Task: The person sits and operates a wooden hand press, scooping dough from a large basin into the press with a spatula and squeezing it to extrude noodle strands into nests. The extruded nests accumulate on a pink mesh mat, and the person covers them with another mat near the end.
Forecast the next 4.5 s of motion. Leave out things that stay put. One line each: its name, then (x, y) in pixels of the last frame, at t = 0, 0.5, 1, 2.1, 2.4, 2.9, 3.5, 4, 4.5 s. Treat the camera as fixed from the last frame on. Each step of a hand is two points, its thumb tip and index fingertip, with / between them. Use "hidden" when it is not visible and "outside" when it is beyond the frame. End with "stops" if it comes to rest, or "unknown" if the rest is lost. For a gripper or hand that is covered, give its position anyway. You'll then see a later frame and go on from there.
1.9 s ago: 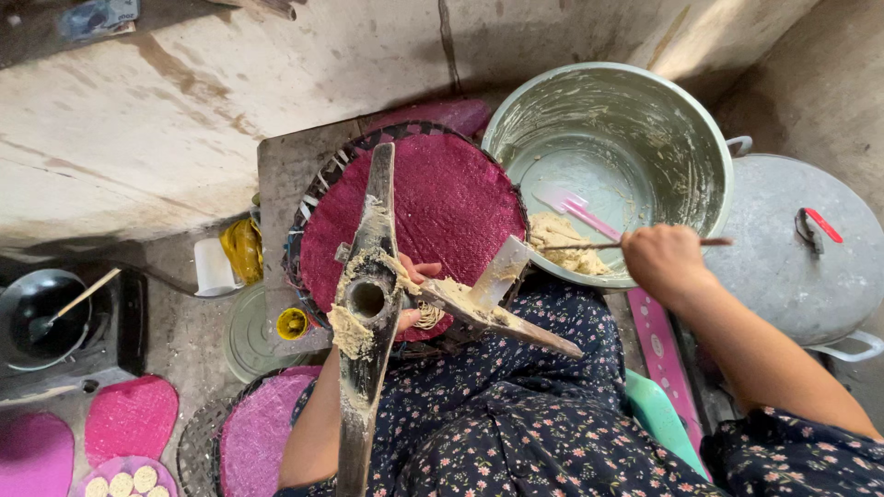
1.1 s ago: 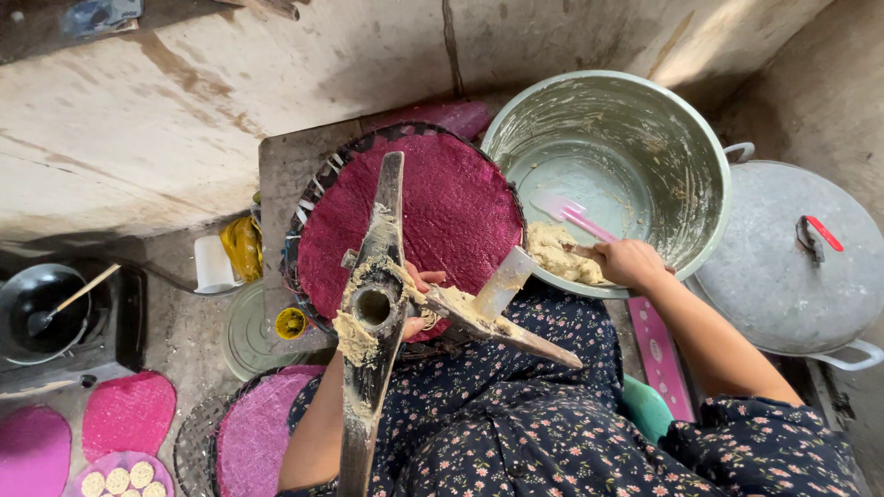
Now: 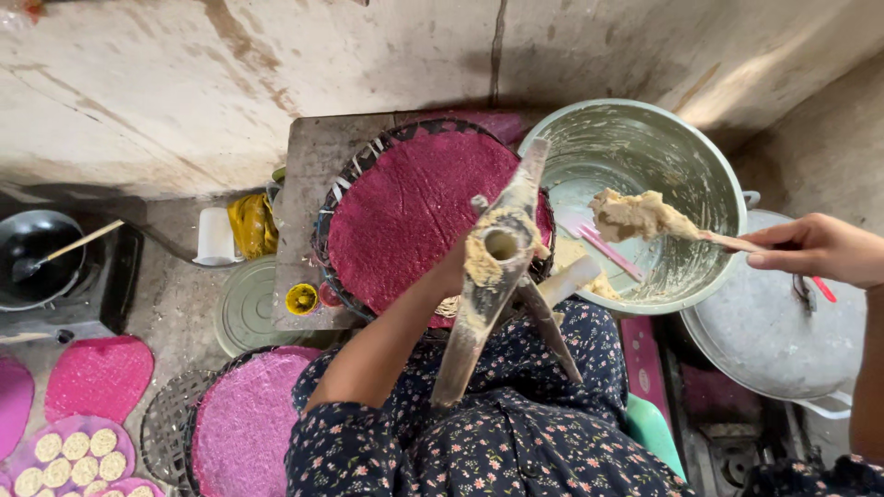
wooden press half with metal barrel: (500, 248) (572, 243) (549, 231) (564, 232) (572, 239) (553, 228) (578, 235) (554, 222) (573, 232)
wooden press half with white plunger: (539, 306) (584, 333) (574, 308) (588, 315) (586, 329) (576, 302) (593, 327) (577, 304) (594, 327)
wooden-handled spatula: (718, 240) (701, 182) (700, 164) (717, 178) (689, 189) (721, 203) (728, 171) (738, 177) (692, 176)
left hand: (517, 270)/(527, 245) (567, 250)/(571, 239) (567, 236)/(568, 217) (554, 237)/(549, 229) (571, 250)/(567, 238) (572, 232)/(577, 211) (572, 244)/(572, 224) (565, 228)/(564, 213) (569, 236)/(563, 225)
right hand: (745, 262)/(731, 250) (771, 183)/(750, 152) (728, 169)/(743, 135) (717, 185)/(734, 163) (640, 227)/(643, 213) (719, 214)/(735, 189) (676, 214)/(689, 194) (756, 191)/(773, 156) (629, 219)/(648, 207)

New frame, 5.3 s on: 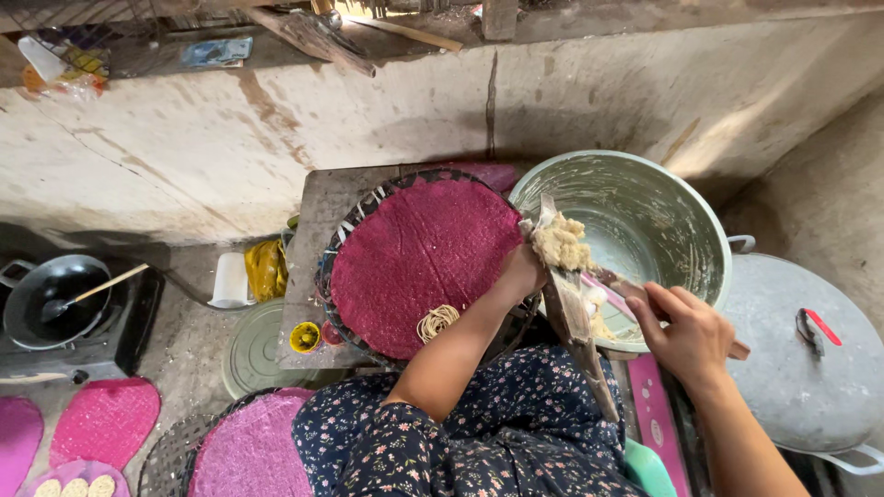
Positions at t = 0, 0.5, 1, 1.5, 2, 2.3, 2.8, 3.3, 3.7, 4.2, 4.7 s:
wooden press half with metal barrel: (562, 269) (576, 267) (552, 265) (424, 259) (382, 328) (401, 323) (380, 304) (380, 282) (384, 301) (390, 292) (369, 300)
wooden press half with white plunger: (587, 352) (598, 355) (577, 348) (510, 320) (506, 291) (454, 265) (446, 262) (397, 266) (411, 273) (410, 271) (391, 280)
wooden-handled spatula: (649, 301) (664, 288) (660, 298) (635, 314) (582, 324) stops
left hand: (552, 260)/(544, 256) (572, 284)/(565, 274) (555, 278)/(552, 267) (464, 288)/(465, 261) (404, 344)/(402, 297) (409, 332)/(398, 292) (396, 318)/(391, 284) (404, 298)/(392, 273) (255, 256)/(290, 187) (246, 230)/(293, 193) (208, 233)/(259, 190)
right hand: (635, 300)/(648, 289) (650, 287)/(666, 280) (665, 307)/(673, 296) (567, 303)/(573, 302) (544, 292)/(479, 275) (453, 286)/(451, 227) (438, 299)/(448, 204) (414, 332)/(401, 242) (488, 302)/(453, 307) (456, 286)/(458, 294) (452, 304)/(463, 306)

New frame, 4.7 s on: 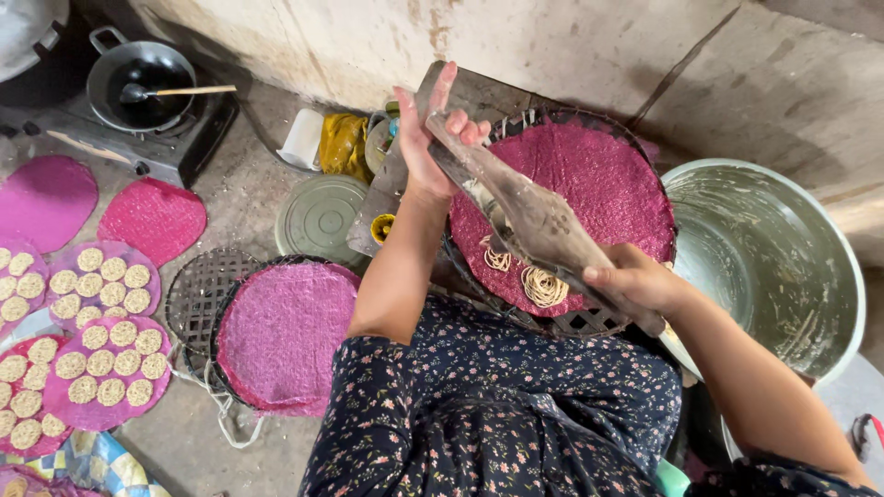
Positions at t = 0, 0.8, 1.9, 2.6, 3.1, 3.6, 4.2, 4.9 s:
wooden press half with metal barrel: (511, 235) (519, 245) (547, 205) (556, 196) (547, 187) (549, 214) (577, 223) (612, 234)
wooden press half with white plunger: (544, 225) (566, 254) (593, 218) (591, 200) (589, 197) (593, 232) (616, 208) (636, 215)
left hand: (390, 94)/(453, 67) (425, 130)/(491, 113) (452, 88)/(519, 72) (471, 82)/(520, 59) (460, 66)/(512, 40) (488, 126)/(539, 119) (566, 202)/(553, 205) (616, 237)/(601, 218)
right hand: (593, 276)/(586, 278) (608, 306)/(594, 289) (635, 274)/(609, 265) (627, 242)/(626, 241) (626, 247)/(635, 221) (633, 280)/(628, 260) (644, 263)/(643, 246) (662, 244)/(639, 252)

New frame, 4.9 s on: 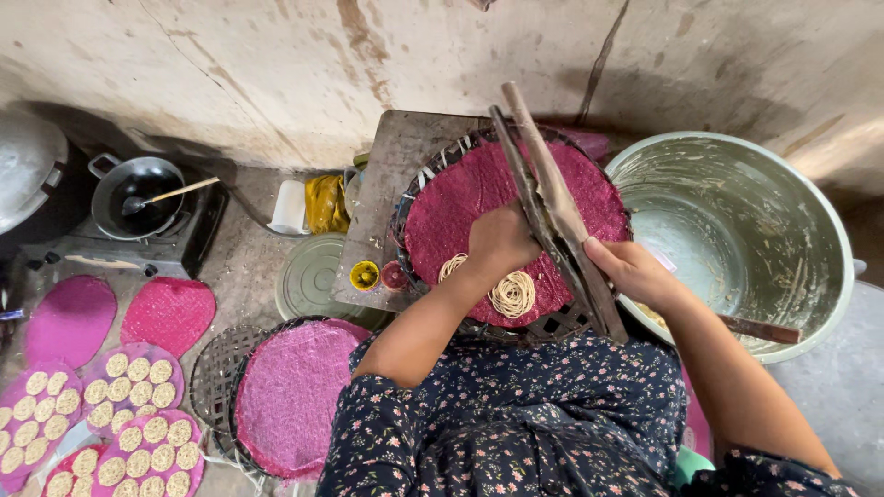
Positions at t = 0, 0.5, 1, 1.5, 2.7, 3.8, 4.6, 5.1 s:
wooden press half with metal barrel: (547, 232) (613, 277) (563, 262) (428, 225) (400, 237) (514, 247) (520, 259) (619, 246)
wooden press half with white plunger: (564, 210) (679, 261) (765, 251) (567, 220) (539, 235) (608, 298) (612, 312) (637, 314)
wooden-handled spatula: (746, 327) (746, 327) (746, 327) (746, 327) (746, 327) (784, 333) (749, 331) outside
left hand: (551, 235)/(534, 220) (589, 288)/(578, 274) (582, 287)/(608, 228) (471, 234)/(469, 195) (444, 244)/(440, 206) (545, 283)/(555, 244) (557, 295)/(566, 255) (627, 268)/(633, 241)
right hand: (590, 231)/(581, 243) (661, 274)/(671, 219) (863, 270)/outside (619, 259)/(616, 233) (541, 275)/(542, 258) (783, 349)/(780, 358) (713, 331)/(715, 328) outside

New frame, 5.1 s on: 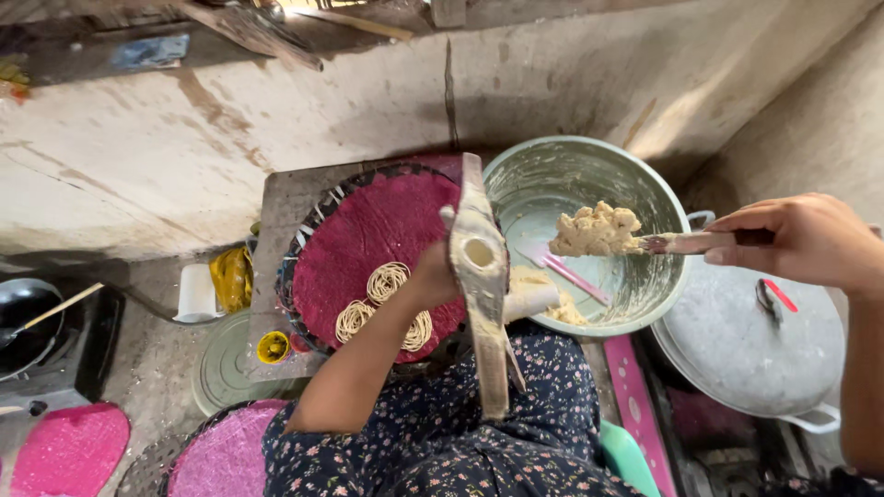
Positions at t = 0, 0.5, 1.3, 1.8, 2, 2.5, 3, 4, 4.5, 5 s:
wooden press half with metal barrel: (479, 257) (519, 258) (511, 259) (505, 252) (510, 261) (483, 247) (501, 264) (484, 247) (505, 233) (525, 219)
wooden press half with white plunger: (511, 315) (548, 314) (543, 309) (536, 308) (538, 309) (515, 313) (532, 310) (524, 300) (549, 299) (544, 285)
wooden-handled spatula: (698, 243) (646, 198) (648, 188) (654, 187) (658, 204) (663, 199) (648, 215) (588, 256) (578, 247) (602, 252)
left hand: (490, 275)/(491, 249) (515, 272)/(504, 261) (503, 270)/(494, 265) (502, 257)/(497, 247) (504, 268)/(493, 256) (491, 254)/(493, 243) (501, 274)/(489, 258) (500, 246)/(498, 229) (508, 238)/(513, 231) (519, 224)/(517, 209)
right hand: (711, 256)/(713, 231) (600, 230)/(574, 201) (606, 227)/(608, 207) (648, 202)/(663, 178) (626, 214)/(635, 197) (647, 217)/(665, 198) (628, 235)/(659, 223) (589, 268)/(599, 245) (586, 257)/(589, 243) (616, 267)/(616, 254)

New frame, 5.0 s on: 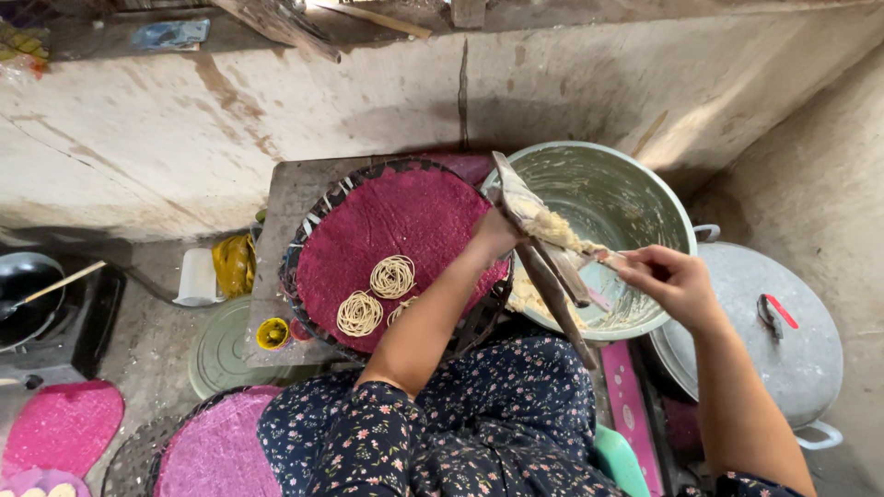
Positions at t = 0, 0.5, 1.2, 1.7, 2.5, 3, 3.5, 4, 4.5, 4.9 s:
wooden press half with metal barrel: (532, 221) (326, 241) (182, 352) (140, 391) (255, 333) (361, 336) (386, 297) (403, 277) (453, 291) (453, 256)
wooden press half with white plunger: (547, 287) (439, 274) (332, 356) (306, 381) (381, 366) (464, 307) (423, 278) (441, 261) (504, 230) (489, 240)
wooden-handled spatula: (608, 257) (591, 301) (553, 321) (553, 321) (553, 321) (553, 321) (553, 321) (553, 321) hidden hidden
left hand: (526, 225)/(525, 211) (372, 251)/(357, 215) (243, 362)/(236, 325) (208, 393)/(198, 359) (317, 348)/(303, 322) (393, 350)/(385, 286) (407, 313)/(398, 270) (425, 297)/(418, 257) (389, 238)/(385, 126) (352, 155)/(377, 155)
right hand: (621, 273)/(622, 260) (575, 303)/(581, 307) (464, 283)/(464, 281) (448, 270)/(450, 265) (537, 307)/(533, 281) (484, 319)/(439, 310) (438, 342)/(431, 274) (470, 323)/(454, 275) (605, 293)/(512, 305) (532, 274)/(513, 284)

